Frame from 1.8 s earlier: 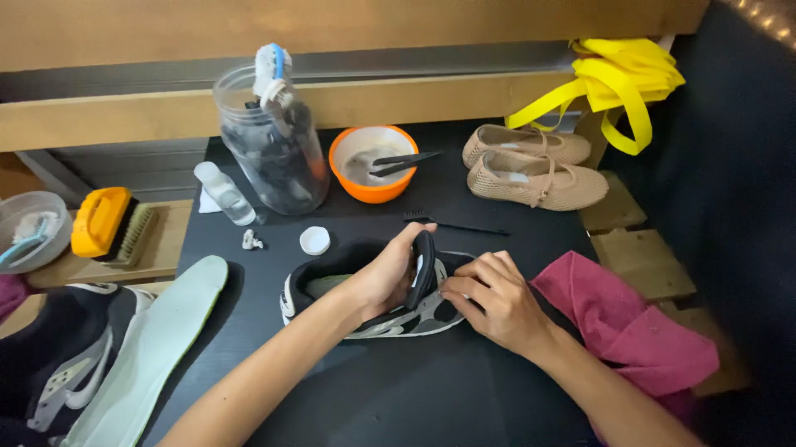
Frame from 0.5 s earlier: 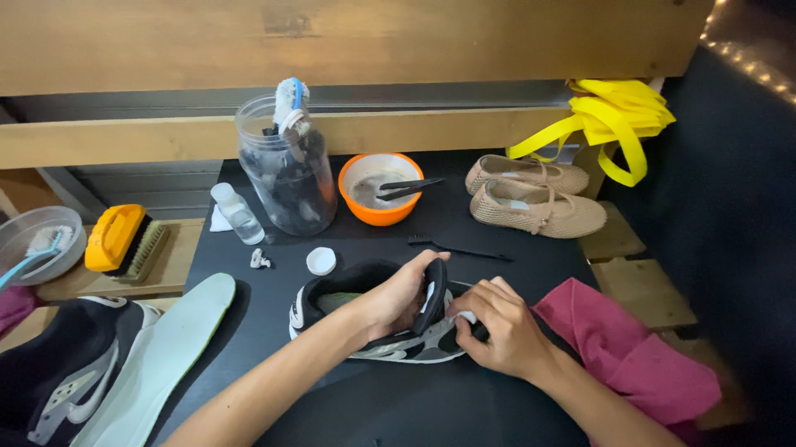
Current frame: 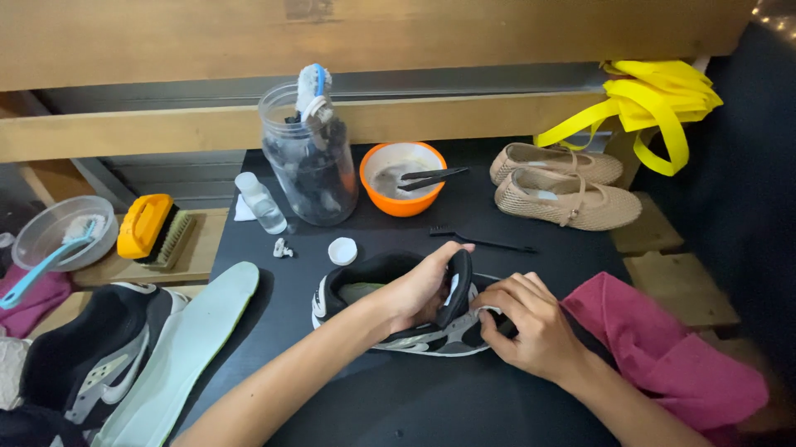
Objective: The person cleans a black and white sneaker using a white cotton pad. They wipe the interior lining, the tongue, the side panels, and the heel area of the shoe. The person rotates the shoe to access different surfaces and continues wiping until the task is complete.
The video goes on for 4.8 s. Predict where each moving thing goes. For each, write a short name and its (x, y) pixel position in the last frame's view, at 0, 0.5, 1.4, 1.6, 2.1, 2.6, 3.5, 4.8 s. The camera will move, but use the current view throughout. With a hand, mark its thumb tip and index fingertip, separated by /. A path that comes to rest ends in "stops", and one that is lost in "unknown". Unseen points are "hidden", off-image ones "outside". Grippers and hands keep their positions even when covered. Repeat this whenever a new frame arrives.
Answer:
white cotton pad: (489, 310) (487, 311) (491, 308) (496, 312) (493, 311) (490, 311) (489, 328) (492, 330)
right hand: (482, 309)/(475, 304) (478, 310)/(474, 305) (487, 303)/(484, 303) (487, 306)/(483, 308) (484, 310)/(479, 305) (480, 309)/(480, 305) (474, 318)/(477, 317) (477, 318)/(479, 321)

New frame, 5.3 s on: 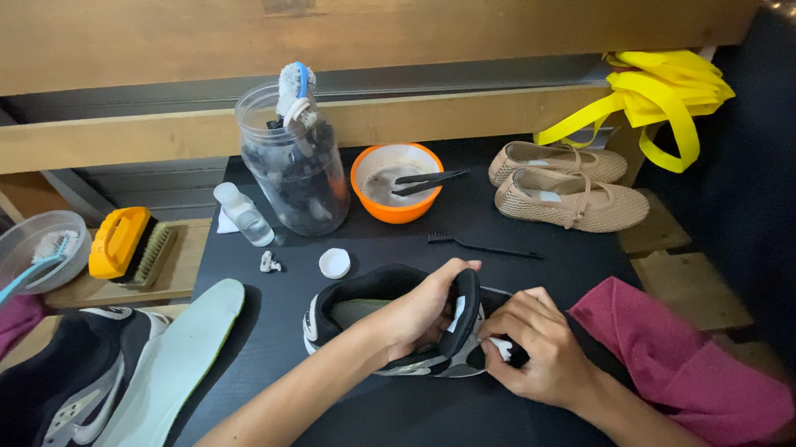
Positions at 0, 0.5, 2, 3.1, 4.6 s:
white cotton pad: (499, 348) (501, 338) (506, 347) (503, 354) (512, 322)
left hand: (475, 262)/(475, 310) (474, 262)/(476, 313) (478, 266)/(476, 310) (480, 268)/(474, 314) (493, 284)/(498, 328)
right hand: (484, 336)/(485, 339) (486, 328)/(488, 330) (489, 333)/(494, 333) (486, 342)/(493, 348) (493, 318)/(495, 319)

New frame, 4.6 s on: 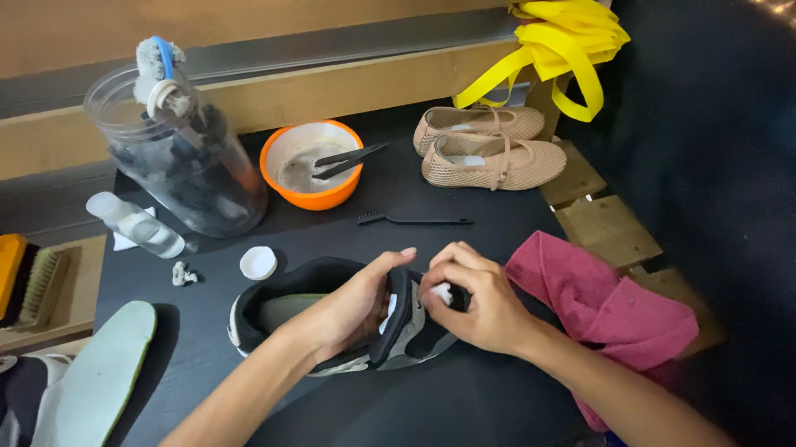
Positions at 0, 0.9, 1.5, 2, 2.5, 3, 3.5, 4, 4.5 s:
black, grey and white Nike sneaker: (356, 318) (347, 314) (346, 312) (339, 303) (362, 316) (367, 312) stops
white cotton pad: (442, 293) (436, 291) (428, 311) (427, 320) (467, 299) (458, 290) (432, 315) (435, 308) (449, 290)
left hand: (417, 258)/(430, 300) (395, 235)/(401, 286) (453, 288)/(398, 280) (423, 244)/(409, 261) (357, 187)/(415, 237) (403, 222)/(401, 245) (390, 224)/(405, 242) (405, 221)/(403, 234) (412, 227)/(411, 239)
right hand: (422, 292)/(425, 293) (422, 288)/(422, 287) (413, 308)/(415, 305) (406, 308)/(408, 309) (449, 297)/(449, 289) (438, 281)/(439, 278) (415, 304)/(421, 305) (415, 297)/(420, 299) (431, 276)/(434, 279)

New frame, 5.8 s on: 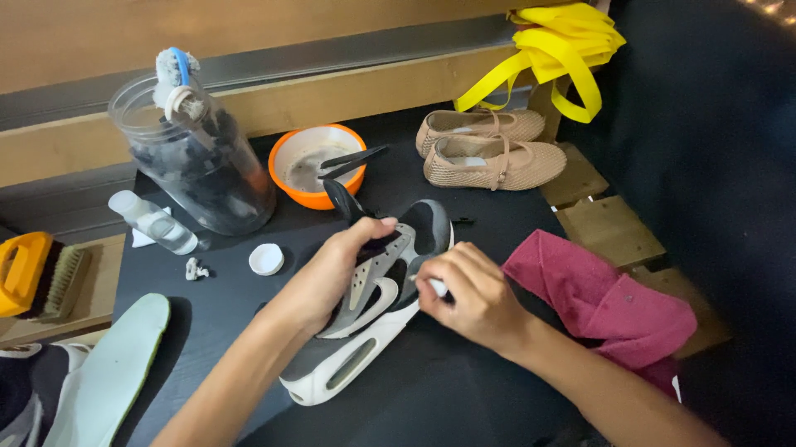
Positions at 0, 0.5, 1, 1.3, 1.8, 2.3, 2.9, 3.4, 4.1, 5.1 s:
black, grey and white Nike sneaker: (371, 299) (365, 299) (364, 298) (367, 299) (363, 300) (363, 308) (362, 305) (351, 323) (384, 398) (387, 410)
white cotton pad: (435, 287) (439, 292) (461, 255) (462, 255) (464, 241) (468, 257) (472, 224) (475, 219) (396, 257) (284, 247)
left hand: (406, 218)/(405, 228) (391, 215)/(399, 236) (397, 223)/(405, 245) (402, 223)/(408, 242) (398, 221)/(409, 240) (389, 231)/(407, 255) (369, 257)/(377, 254) (356, 275)/(328, 286) (417, 416)/(433, 315) (410, 414)/(414, 328)
right hand: (418, 271)/(418, 275) (421, 279)/(424, 285) (445, 241)/(446, 247) (448, 241)/(449, 248) (450, 230)/(454, 233) (448, 246)/(452, 250) (473, 217)/(472, 225) (478, 210)/(474, 207) (392, 263)/(393, 258) (282, 250)/(288, 255)

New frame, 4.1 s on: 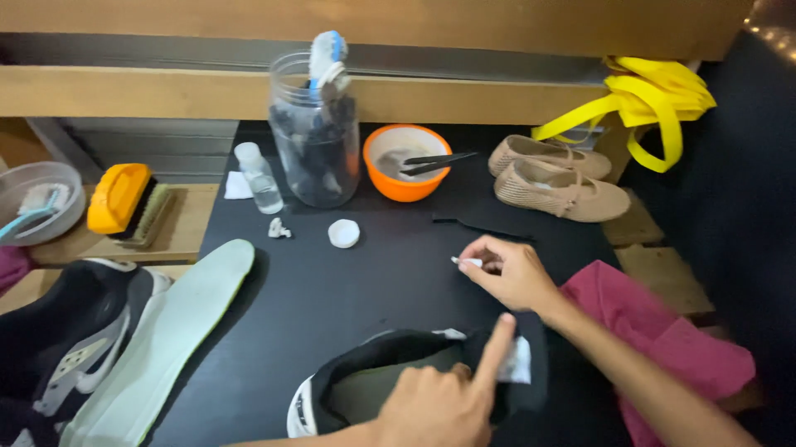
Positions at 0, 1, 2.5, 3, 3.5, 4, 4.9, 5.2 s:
black, grey and white Nike sneaker: (448, 387) (449, 399) (386, 341) stops
white cotton pad: (469, 262) (364, 231) (529, 321) (525, 324) (517, 341) (512, 357) (524, 332) (526, 331)
left hand: (477, 412)/(509, 320) (468, 409)/(490, 327) (482, 381)/(481, 304) (481, 376)/(482, 302) (487, 383)/(487, 306) stops
right hand: (463, 266)/(465, 262) (363, 232)/(365, 239) (519, 313)/(516, 312) (511, 317)/(512, 316) (501, 335)/(501, 335) (498, 344)/(498, 347) (511, 320)/(511, 322) (516, 319)/(515, 324)

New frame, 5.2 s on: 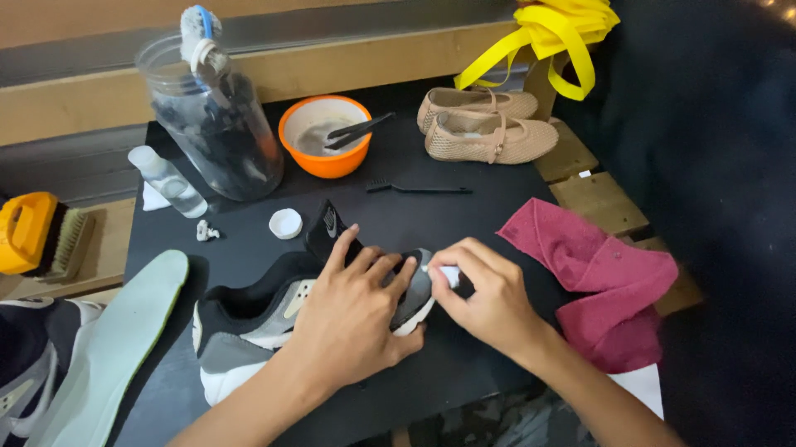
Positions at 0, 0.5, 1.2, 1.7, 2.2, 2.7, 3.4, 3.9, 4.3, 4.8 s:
black, grey and white Nike sneaker: (312, 318) (311, 319) (310, 313) (311, 315) (311, 317) (315, 325) (320, 335) (319, 344) (305, 351) (353, 337)
white cotton pad: (446, 274) (441, 289) (440, 292) (453, 280) (457, 279) (461, 268) (455, 286) (464, 291) (461, 322) (507, 335)
left hand: (423, 330)/(413, 260) (424, 329)/(411, 263) (415, 314)/(408, 252) (415, 320)/(409, 254) (414, 322)/(410, 258) (421, 336)/(415, 265) (421, 357)/(428, 294) (418, 368)/(429, 313) (407, 357)/(411, 302) (453, 410)/(440, 334)
right hand: (435, 265)/(435, 270) (419, 282)/(422, 279) (422, 285)/(422, 286) (435, 273)/(438, 275) (439, 276)/(441, 277) (446, 266)/(446, 264) (439, 286)/(438, 290) (449, 291)/(445, 295) (445, 322)/(439, 322) (496, 335)/(480, 330)

